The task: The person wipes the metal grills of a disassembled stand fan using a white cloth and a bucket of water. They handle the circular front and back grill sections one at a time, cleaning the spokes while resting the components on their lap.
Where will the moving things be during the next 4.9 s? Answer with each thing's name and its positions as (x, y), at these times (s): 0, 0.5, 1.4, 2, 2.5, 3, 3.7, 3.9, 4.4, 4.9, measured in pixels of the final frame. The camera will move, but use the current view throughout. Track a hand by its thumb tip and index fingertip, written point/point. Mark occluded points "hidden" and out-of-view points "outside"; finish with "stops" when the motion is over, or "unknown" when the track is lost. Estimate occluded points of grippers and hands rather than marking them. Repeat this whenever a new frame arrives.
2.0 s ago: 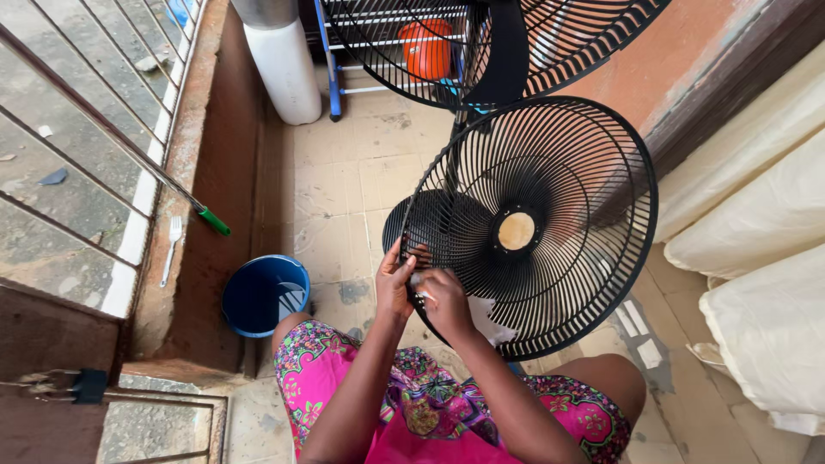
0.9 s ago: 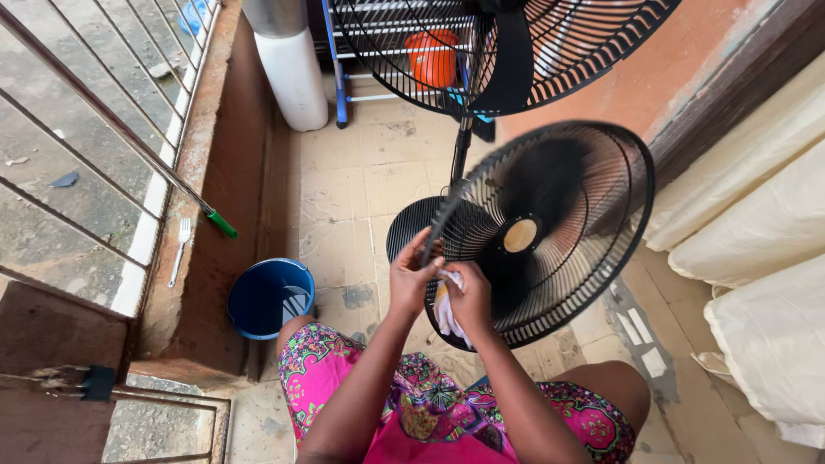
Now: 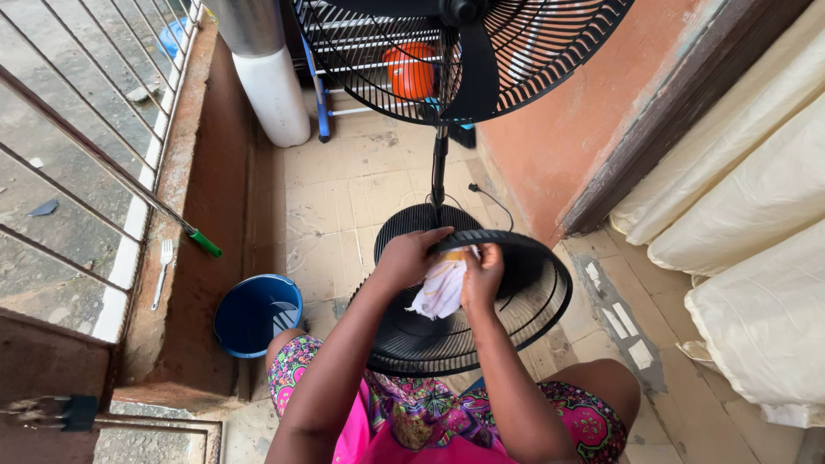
round black fan grill: (462, 304) (497, 299) (478, 279) (493, 311) (493, 312) (492, 314) (493, 317) (486, 314) (490, 314) (474, 296)
white cloth: (440, 286) (433, 291) (421, 310) (428, 302) (442, 321) (421, 300) (424, 309) (421, 327) (432, 321) (408, 292)
left hand: (439, 258)/(452, 226) (415, 254)/(415, 232) (387, 234)/(388, 213) (412, 247)/(418, 228) (414, 249)/(420, 233) (413, 254)/(421, 241) (412, 256)/(420, 240) (412, 257)/(416, 239) (410, 258)/(415, 240) (406, 249)/(408, 227)
right hand: (466, 246)/(473, 239) (431, 243)/(437, 235) (409, 259)/(414, 249) (424, 254)/(432, 248) (427, 275)/(433, 266) (418, 250)/(426, 244) (417, 258)/(424, 253) (417, 278)/(426, 272) (414, 273)/(423, 268) (408, 250)/(413, 242)

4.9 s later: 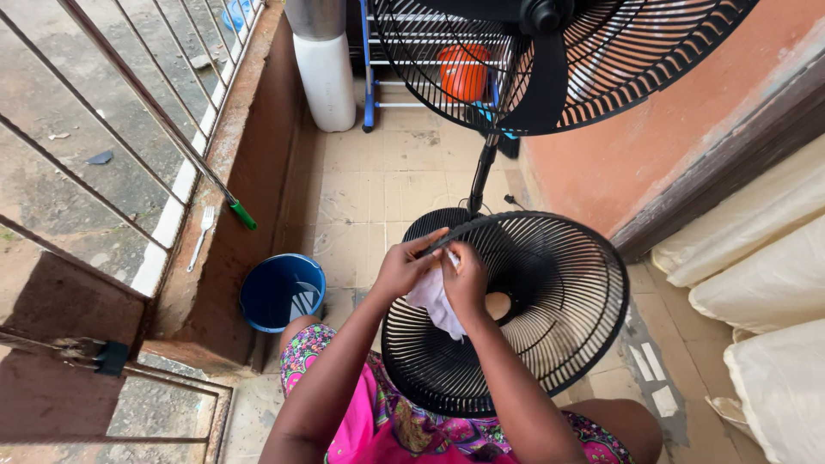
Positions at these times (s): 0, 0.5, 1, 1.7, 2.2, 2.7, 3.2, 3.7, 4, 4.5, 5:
round black fan grill: (503, 312) (498, 299) (506, 294) (533, 330) (542, 332) (539, 328) (537, 332) (546, 333) (539, 327) (546, 328) (552, 330)
white cloth: (436, 296) (432, 320) (433, 301) (459, 329) (462, 309) (463, 327) (467, 344) (461, 309) (467, 344) (457, 315) (459, 315)
left hand: (441, 254)/(446, 231) (433, 250)/(437, 225) (443, 253)/(445, 228) (463, 253)/(470, 231) (462, 264)/(466, 248) (461, 264)/(468, 242) (461, 258)/(468, 240) (467, 258)/(477, 240) (462, 262)/(468, 238) (466, 251)/(476, 235) (464, 263)/(471, 242)
right hand: (443, 254)/(449, 248) (436, 272)/(443, 264) (441, 253)/(446, 244) (456, 269)/(466, 264) (470, 254)/(479, 248) (471, 278)/(479, 269) (469, 277)/(477, 271) (474, 256)/(482, 253) (462, 288)/(470, 286) (461, 260)/(470, 257) (468, 265)/(475, 262)

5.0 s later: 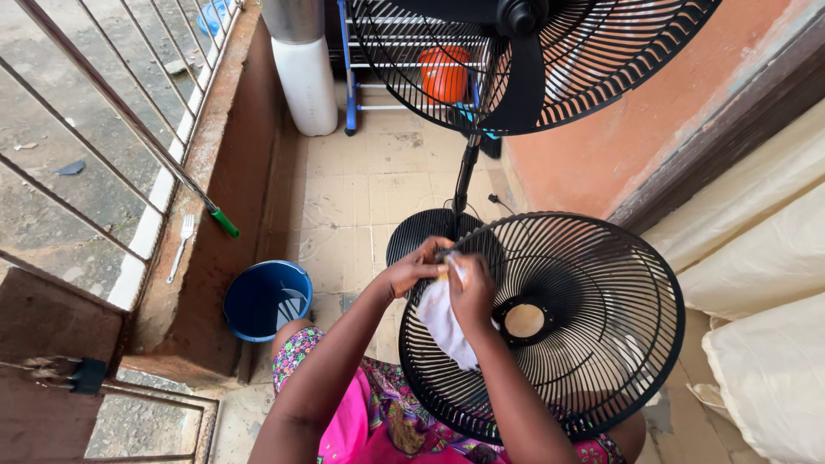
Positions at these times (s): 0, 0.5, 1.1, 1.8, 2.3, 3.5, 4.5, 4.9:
white cloth: (445, 317) (454, 340) (454, 322) (451, 337) (458, 329) (462, 356) (459, 309) (462, 308)
left hand: (447, 266)/(454, 244) (447, 285)/(457, 251) (449, 292)/(460, 255) (446, 249)/(466, 221) (455, 255)/(474, 222) (446, 270)/(461, 230) (447, 277)/(462, 245) (452, 273)/(466, 244)
right hand: (451, 267)/(459, 264) (461, 288)/(466, 281) (457, 271)/(463, 261) (460, 279)/(469, 271) (461, 267)/(469, 264) (465, 289)/(475, 287) (476, 249)/(485, 248) (480, 249)/(490, 248)

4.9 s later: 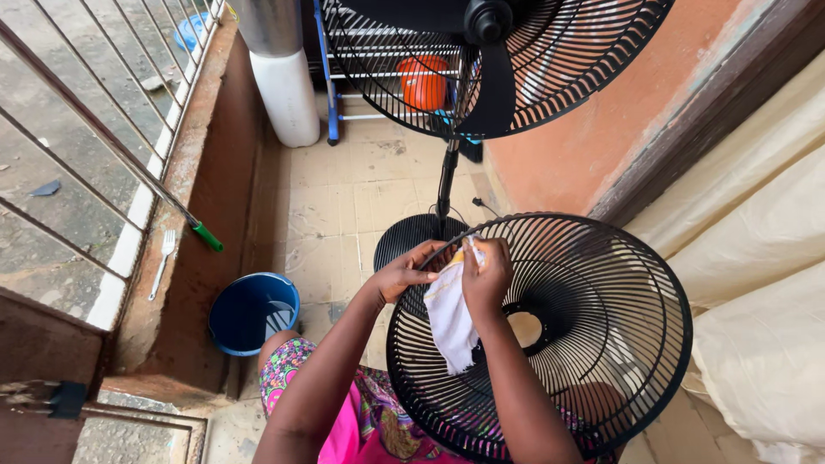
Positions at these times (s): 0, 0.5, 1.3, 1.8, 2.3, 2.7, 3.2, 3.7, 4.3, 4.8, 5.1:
round black fan grill: (535, 336) (525, 334) (532, 332) (525, 320) (517, 343) (516, 344) (522, 330) stops
white cloth: (451, 313) (443, 330) (450, 335) (453, 346) (453, 344) (457, 351) (457, 320) (458, 301) (459, 320) (450, 325) (452, 308)
left hand: (439, 279)/(452, 250) (435, 273)/(448, 247) (443, 274)/(455, 242) (426, 264)/(438, 229) (433, 257)/(454, 231) (434, 257)/(453, 232) (441, 258)/(457, 226) (441, 268)/(458, 227) (444, 263)/(455, 237) stops
right hand: (466, 254)/(476, 252) (451, 268)/(461, 266) (458, 275)/(467, 270) (458, 272)/(467, 266) (460, 273)/(471, 266) (460, 279)/(467, 272) (466, 258)/(475, 254) (472, 239)/(481, 238) (470, 268)/(480, 264) (461, 268)/(470, 267) (464, 244)/(473, 245)

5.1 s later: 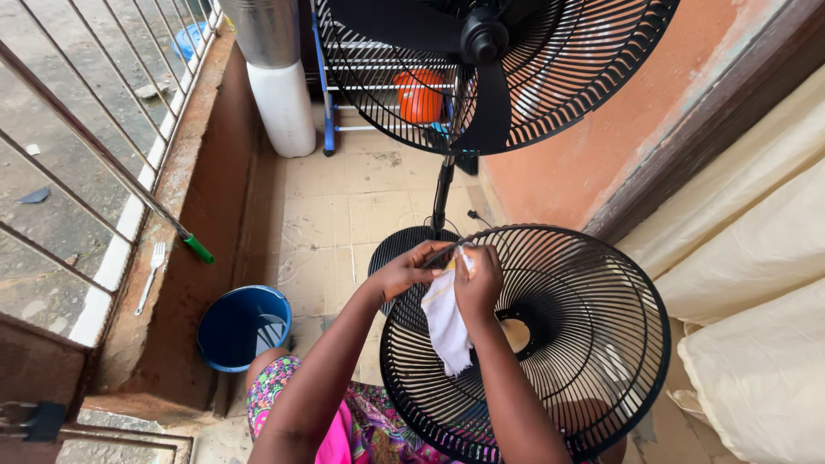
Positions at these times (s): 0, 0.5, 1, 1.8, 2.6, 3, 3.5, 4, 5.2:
white cloth: (446, 320) (450, 322) (453, 347) (442, 332) (454, 322) (449, 323) (446, 347) (444, 359) (446, 356)
left hand: (441, 278)/(453, 246) (437, 282)/(453, 238) (431, 277)/(446, 252) (433, 266)/(449, 243) (443, 273)/(452, 242) (439, 271)/(450, 245) (433, 271)/(445, 245) (430, 271)/(441, 246) (428, 289)/(443, 250)
right hand: (459, 255)/(467, 256) (465, 265)/(476, 264) (462, 284)/(472, 281) (455, 274)/(464, 270) (471, 264)/(481, 264) (464, 266)/(472, 263) (454, 289)/(463, 284) (446, 296)/(456, 291) (454, 291)/(463, 286)

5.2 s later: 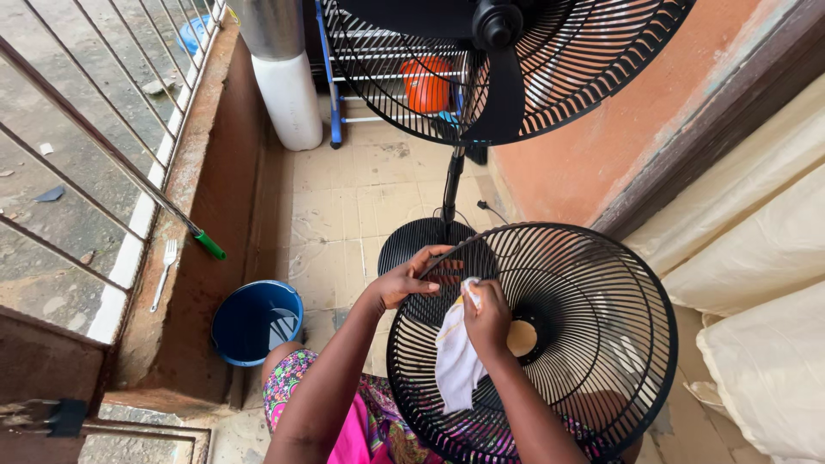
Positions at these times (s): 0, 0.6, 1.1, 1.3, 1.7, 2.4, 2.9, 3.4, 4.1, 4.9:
white cloth: (456, 356) (458, 339) (457, 322) (455, 358) (453, 350) (462, 327) (466, 318) (461, 308) (461, 335) (457, 346)
left hand: (437, 288)/(452, 249) (440, 291)/(454, 249) (440, 296)/(458, 250) (435, 292)/(452, 248) (438, 283)/(452, 244) (452, 270)/(466, 237) (452, 278)/(470, 237) (453, 280)/(472, 230) (445, 283)/(466, 240) (447, 286)/(466, 246)
right hand: (464, 290)/(472, 285) (468, 273)/(476, 267) (473, 257)/(482, 256) (465, 294)/(473, 292) (462, 291)/(471, 287) (472, 267)/(479, 261) (480, 256)/(489, 253) (482, 250)/(491, 244) (475, 274)/(481, 266) (465, 286)/(469, 273)

